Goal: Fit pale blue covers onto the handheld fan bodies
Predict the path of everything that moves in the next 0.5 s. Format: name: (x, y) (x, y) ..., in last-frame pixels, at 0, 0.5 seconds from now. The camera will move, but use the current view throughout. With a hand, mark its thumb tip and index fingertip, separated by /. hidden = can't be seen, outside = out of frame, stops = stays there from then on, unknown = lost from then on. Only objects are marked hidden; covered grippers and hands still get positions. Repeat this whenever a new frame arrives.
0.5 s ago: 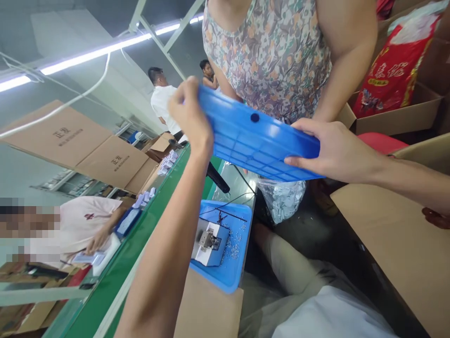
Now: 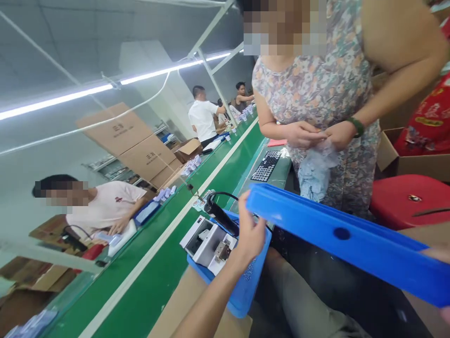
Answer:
empty deep-blue plastic tray: (309, 194) (321, 225)

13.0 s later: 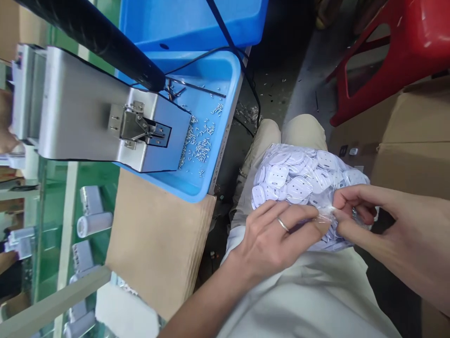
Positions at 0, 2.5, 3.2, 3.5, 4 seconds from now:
clear bag of pale lavender covers: (308, 191) (312, 196) (322, 204) (319, 203) (318, 200)
left hand: (320, 223)/(325, 229) (342, 191)/(330, 191) (371, 211)/(347, 207) (363, 211)/(344, 206) (349, 195)/(343, 193)
right hand: (349, 199)/(348, 212) (345, 210)/(352, 213) (386, 244)/(388, 240) (377, 223)/(380, 236) (387, 222)/(373, 212)

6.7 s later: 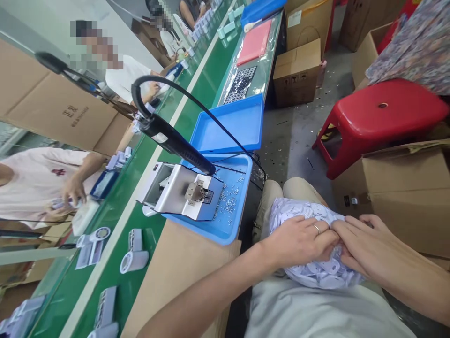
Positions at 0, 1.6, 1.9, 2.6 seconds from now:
clear bag of pale lavender covers: (315, 243) hidden hidden (297, 250)
left hand: (332, 241)/(328, 237) outside/(203, 333) unknown

